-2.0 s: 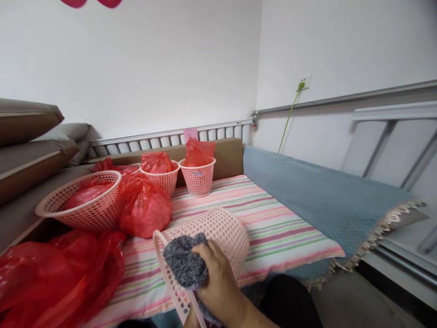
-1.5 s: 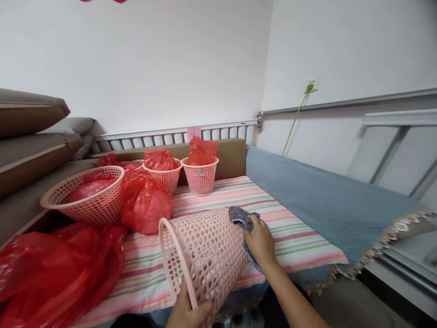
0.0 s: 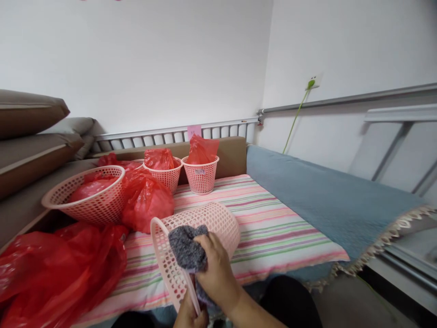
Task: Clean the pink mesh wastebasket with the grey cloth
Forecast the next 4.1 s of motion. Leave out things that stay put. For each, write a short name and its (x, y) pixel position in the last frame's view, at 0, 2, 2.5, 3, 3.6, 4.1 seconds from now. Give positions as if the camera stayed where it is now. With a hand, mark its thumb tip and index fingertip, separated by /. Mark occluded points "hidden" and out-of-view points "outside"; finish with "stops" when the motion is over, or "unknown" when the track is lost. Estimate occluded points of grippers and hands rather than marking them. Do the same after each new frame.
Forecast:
pink mesh wastebasket: (198, 248) hidden (190, 257) (188, 242) (184, 267) hidden
grey cloth: (188, 248) (183, 257) (220, 212) (173, 265) (211, 215) (194, 225)
right hand: (201, 262)/(191, 244) (198, 263)/(192, 246) (224, 219)/(225, 210) (188, 276)/(180, 258) (215, 224)/(215, 213) (204, 235)/(199, 222)

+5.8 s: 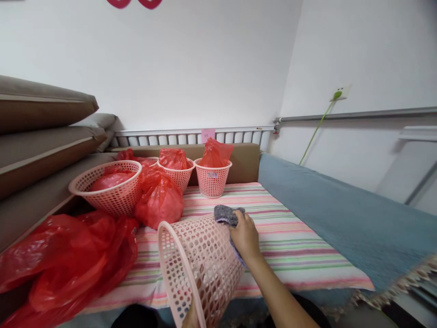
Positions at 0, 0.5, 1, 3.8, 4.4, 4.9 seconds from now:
pink mesh wastebasket: hidden (200, 258) (203, 257) (201, 253) (202, 247) (206, 251)
grey cloth: (227, 218) (194, 237) (233, 216) (232, 218) (189, 244) (248, 219)
right hand: (233, 224)/(232, 213) (209, 247)/(201, 232) (240, 225)/(239, 215) (240, 227)/(238, 217) (202, 254)/(194, 238) (254, 224)/(251, 217)

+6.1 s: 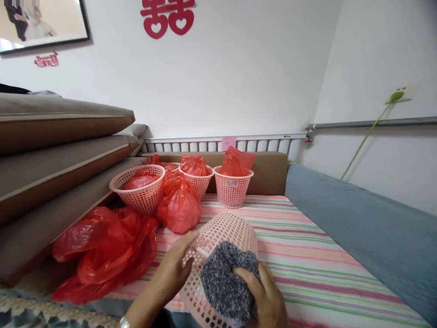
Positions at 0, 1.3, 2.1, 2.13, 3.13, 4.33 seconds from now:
pink mesh wastebasket: (220, 260) (244, 303) (235, 299) (235, 299) hidden (221, 308)
grey cloth: (227, 281) (221, 239) (242, 241) (235, 240) (239, 238) (221, 234)
left hand: (188, 256)/(195, 234) (227, 236)/(225, 225) (198, 249)/(200, 243) (200, 246)/(203, 241) unknown
right hand: (247, 296)/(236, 271) (233, 238)/(221, 218) (259, 240)/(244, 223) (253, 239)/(239, 224) (251, 237)/(239, 221) (238, 235)/(226, 217)

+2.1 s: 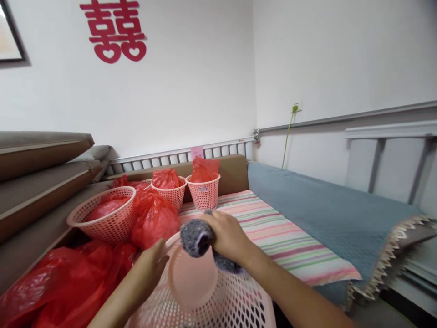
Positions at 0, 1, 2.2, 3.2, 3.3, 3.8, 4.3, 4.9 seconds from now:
pink mesh wastebasket: (203, 287) hidden (194, 301) (191, 307) (190, 311) (190, 289) (203, 289) (194, 287)
grey cloth: (198, 238) (202, 235) (190, 237) (200, 249) (211, 259) (195, 230) (181, 238) (212, 237)
right hand: (211, 233)/(200, 223) (211, 231)/(201, 221) (203, 233)/(192, 221) (213, 250)/(206, 239) (223, 260)/(215, 244) (208, 228)/(198, 215) (193, 231)/(184, 222) (222, 237)/(214, 224)

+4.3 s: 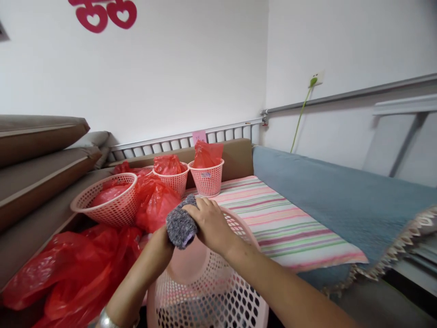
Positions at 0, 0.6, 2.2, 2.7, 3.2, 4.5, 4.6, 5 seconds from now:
pink mesh wastebasket: (205, 275) (196, 273) (189, 276) (197, 267) (197, 279) (193, 270) (191, 265) (198, 270)
grey cloth: (182, 225) (214, 223) (197, 226) (209, 221) (174, 240) (207, 219) (226, 226) (220, 223)
left hand: (183, 228)/(186, 217) (174, 236)/(178, 228) (159, 245)/(163, 230) (164, 245)/(165, 230) (176, 240)/(180, 230) (170, 242)/(176, 225) (167, 245)/(172, 227) (176, 242)/(185, 223)
right hand: (194, 218)/(185, 209) (225, 223)/(217, 210) (213, 232)/(206, 216) (223, 224)/(212, 213) (191, 231)/(179, 219) (218, 224)/(210, 207) (230, 229)/(225, 215) (226, 223)/(215, 207)

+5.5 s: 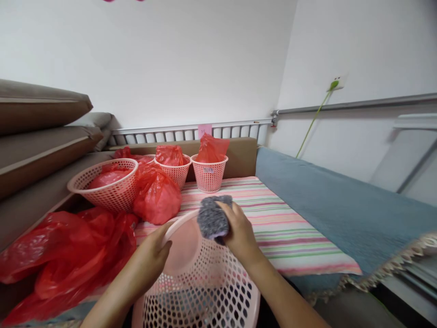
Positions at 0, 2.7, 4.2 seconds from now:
pink mesh wastebasket: (196, 272) (202, 213) (195, 211)
grey cloth: (213, 219) (195, 236) (187, 236)
left hand: (172, 240)/(181, 219) (185, 230)/(187, 227) (177, 230)/(184, 243)
right hand: (222, 224)/(215, 203) (197, 242)/(198, 230) (190, 243)/(193, 225)

